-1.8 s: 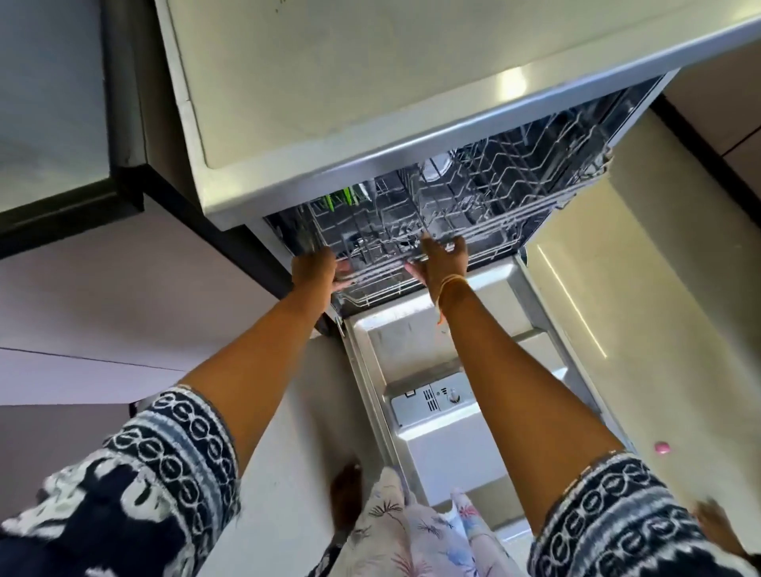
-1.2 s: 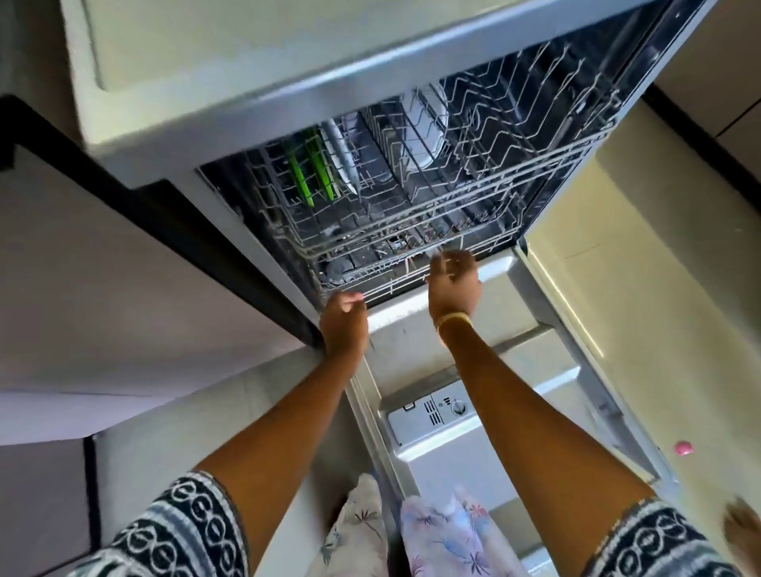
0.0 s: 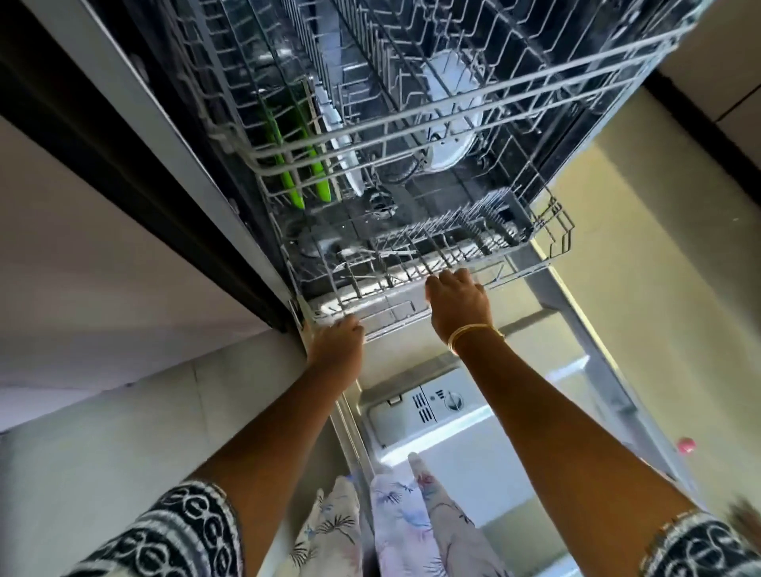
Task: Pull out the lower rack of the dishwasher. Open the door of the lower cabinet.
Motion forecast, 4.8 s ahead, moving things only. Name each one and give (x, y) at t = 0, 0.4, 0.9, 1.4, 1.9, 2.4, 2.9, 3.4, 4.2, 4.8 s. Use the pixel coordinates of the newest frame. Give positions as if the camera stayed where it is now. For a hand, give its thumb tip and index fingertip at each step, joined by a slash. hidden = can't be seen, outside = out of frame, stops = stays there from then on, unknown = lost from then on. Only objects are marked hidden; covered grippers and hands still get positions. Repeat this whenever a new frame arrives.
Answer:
lower wire dishwasher rack: (410, 226) (436, 275) (465, 343) (486, 385) (498, 362) stops
cabinet door with black handle: (95, 262) (95, 262) (95, 262) (95, 262) (95, 262) (95, 262) (95, 262) (74, 248) (75, 342) (68, 370)
left hand: (348, 342)/(358, 332) (378, 421)/(396, 405) (409, 514)/(429, 493) outside outside outside unknown
right hand: (440, 300)/(433, 288) (483, 382)/(475, 366) (534, 471)/(523, 458) (574, 564)/(560, 529) outside/(457, 569) outside outside outside unknown

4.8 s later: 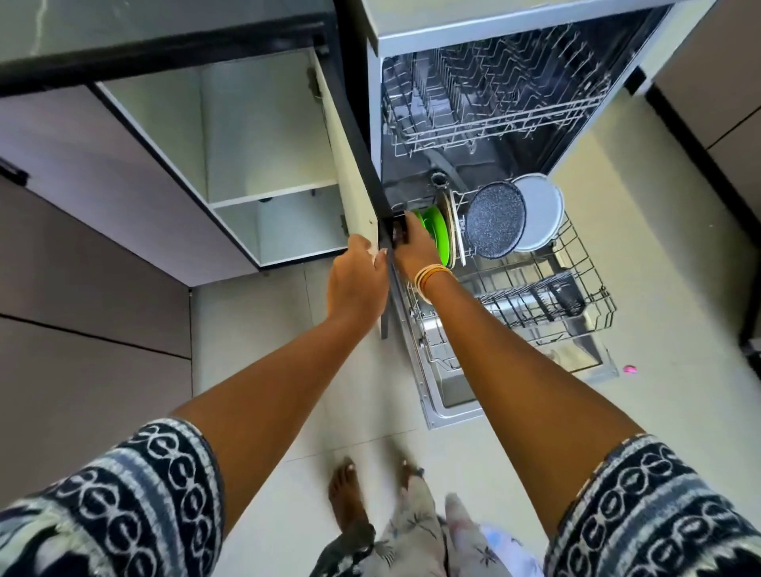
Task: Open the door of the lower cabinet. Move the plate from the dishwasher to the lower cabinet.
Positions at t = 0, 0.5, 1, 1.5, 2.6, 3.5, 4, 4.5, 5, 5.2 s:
cabinet door with black handle: (357, 190) (376, 187) stops
dark grey speckled plate: (495, 220) (495, 220) (498, 217) (492, 223) (479, 280) (453, 295) (438, 304) (432, 317) (440, 351) (434, 349)
off-white plate: (458, 227) (458, 227) (458, 227) (458, 227) (458, 227) (457, 215) (477, 218) (480, 267) (456, 290) (446, 288)
tan speckled plate: (449, 228) (449, 228) (449, 228) (449, 228) (449, 228) (449, 228) (449, 228) (449, 228) (449, 218) (443, 215)
left hand: (382, 248)/(371, 244) (465, 269)/(461, 271) (484, 236)/(482, 236) (472, 240)/(474, 247) (458, 272)/(446, 252) unknown
right hand: (395, 242)/(387, 225) (489, 253)/(467, 242) (517, 239)/(518, 236) (521, 220)/(519, 223) (534, 253)/(526, 241) (454, 228)/(457, 232) (476, 223)/(482, 221) (470, 292)/(472, 293) (465, 227)/(468, 222) (449, 226)/(456, 224)

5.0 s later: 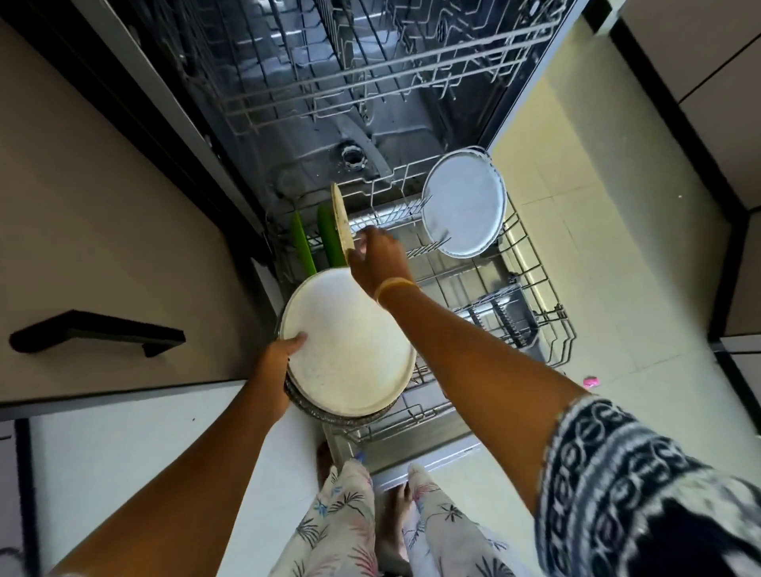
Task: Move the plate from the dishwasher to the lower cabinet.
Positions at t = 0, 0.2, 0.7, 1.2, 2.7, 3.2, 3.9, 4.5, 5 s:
dark grey speckled plate: (339, 419) (327, 407) hidden hidden hidden hidden (44, 151) outside hidden
off-white plate: (347, 343) (333, 334) (350, 353) (360, 461) hidden hidden (42, 147) outside hidden
tan speckled plate: (342, 224) (339, 213) (332, 195) (387, 345) outside outside outside outside outside
left hand: (308, 331)/(313, 333) (299, 332)/(306, 330) (301, 361)/(299, 355) (299, 404)/(313, 374) outside outside outside outside outside
right hand: (351, 248)/(359, 238) (335, 241)/(350, 235) (354, 233)/(354, 231) (412, 425)/(413, 428) (25, 356)/(47, 337) (50, 196)/(64, 192) (64, 110)/(92, 111) (33, 229)/(55, 192) outside

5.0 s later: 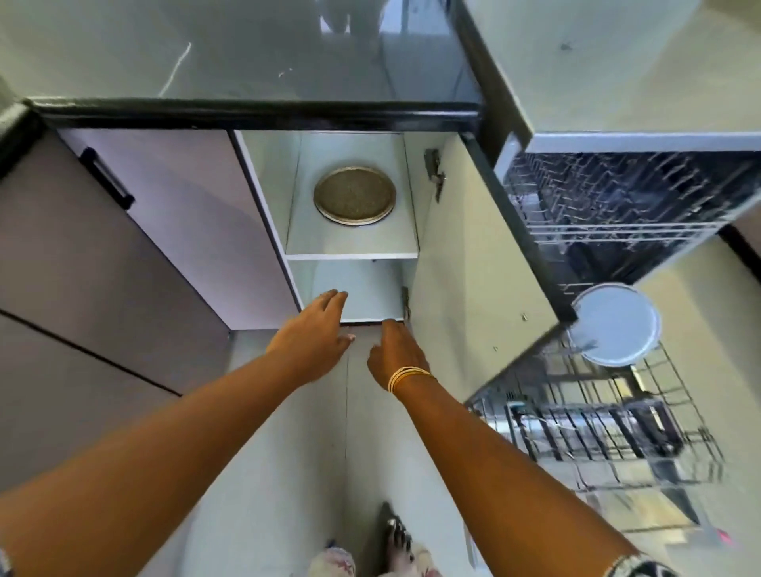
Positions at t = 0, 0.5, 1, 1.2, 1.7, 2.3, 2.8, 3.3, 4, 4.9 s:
green plastic plate: hidden (495, 334) (495, 334) (495, 334) (495, 317) (500, 312) (594, 340) (648, 431) (374, 418) (349, 242)
green divided plastic plate: (527, 341) (527, 341) (527, 341) (527, 341) (517, 324) (523, 326) (627, 333) (652, 420) (376, 408) (350, 238)
left hand: (356, 331)/(343, 285) (490, 479)/(483, 423) (587, 408)/(565, 378) (558, 375)/(540, 363) (510, 337)/(487, 326) (504, 333)/(493, 323) (578, 308)/(567, 333) (614, 422)/(603, 420) (322, 415)/(329, 396) (316, 236)/(321, 233)
right hand: (374, 345)/(381, 326) (523, 471)/(526, 429) (610, 404)/(601, 386) (583, 375)/(574, 372) (516, 349)/(518, 342) (528, 350)/(527, 345) (665, 394)/(644, 364) (705, 441)/(694, 423) (427, 422)/(422, 412) (387, 240)/(389, 249)

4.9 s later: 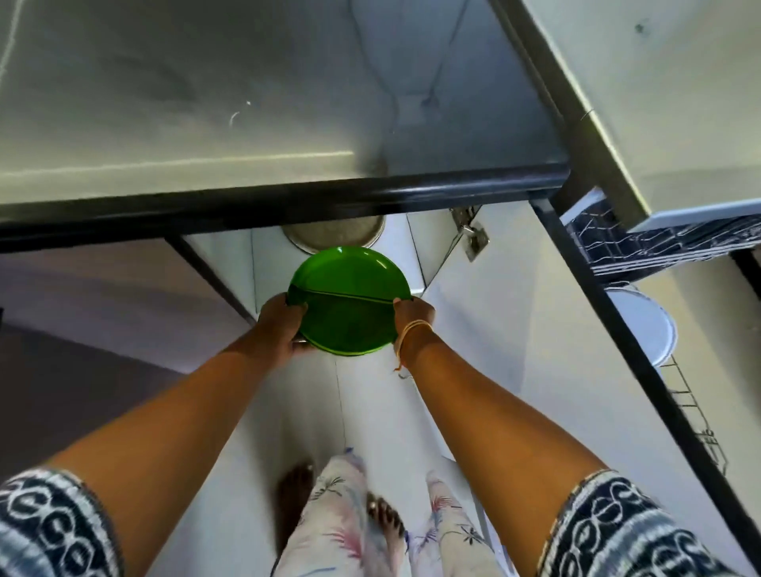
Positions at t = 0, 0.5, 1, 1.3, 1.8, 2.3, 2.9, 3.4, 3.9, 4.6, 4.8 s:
green plastic plate: (348, 306) (342, 249) (332, 214) stops
green divided plastic plate: (348, 299) (342, 243) (332, 207) stops
left hand: (304, 308)/(307, 296) (308, 262)/(308, 245) (307, 225)/(299, 214) (318, 240)/(295, 218) (361, 342)/(353, 292) (448, 571)/(444, 501) outside/(648, 530) (702, 453)/(690, 422) (653, 377)/(645, 359) (600, 367)/(596, 355) (610, 364)/(604, 352)
right hand: (398, 300)/(398, 303) (375, 257)/(372, 249) (369, 223)/(369, 216) (370, 232)/(373, 232) (384, 354)/(407, 320) outside/(500, 534) outside/(683, 548) (740, 469)/(733, 445) (686, 385)/(693, 369) (662, 347)/(673, 344) (677, 352)/(676, 349)

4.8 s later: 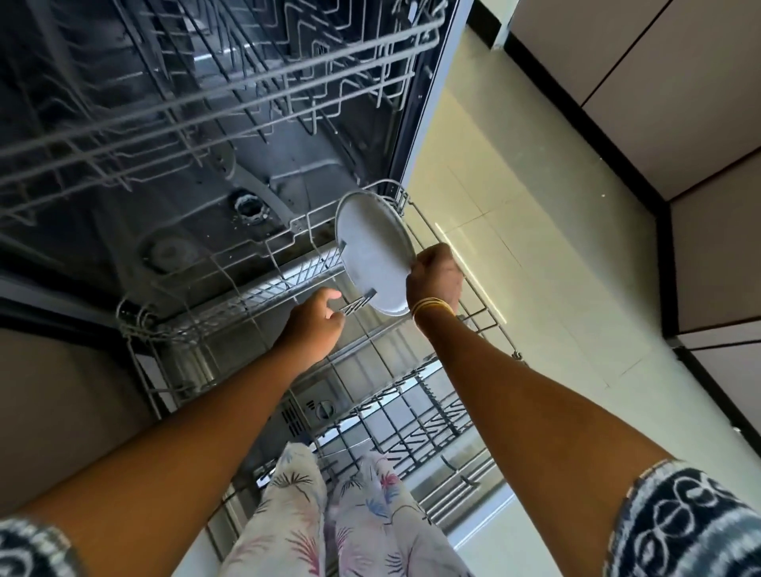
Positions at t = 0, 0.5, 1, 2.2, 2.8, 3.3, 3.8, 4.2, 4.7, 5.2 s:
white rimmed plate: (376, 252) (350, 283) (334, 309) outside outside outside outside outside outside outside
left hand: (338, 313)/(339, 295) (364, 263)/(361, 275) (281, 349)/(289, 321) outside unknown
right hand: (425, 262)/(427, 256) (386, 301)/(369, 290) (386, 308)/(412, 295) outside outside outside outside outside outside outside

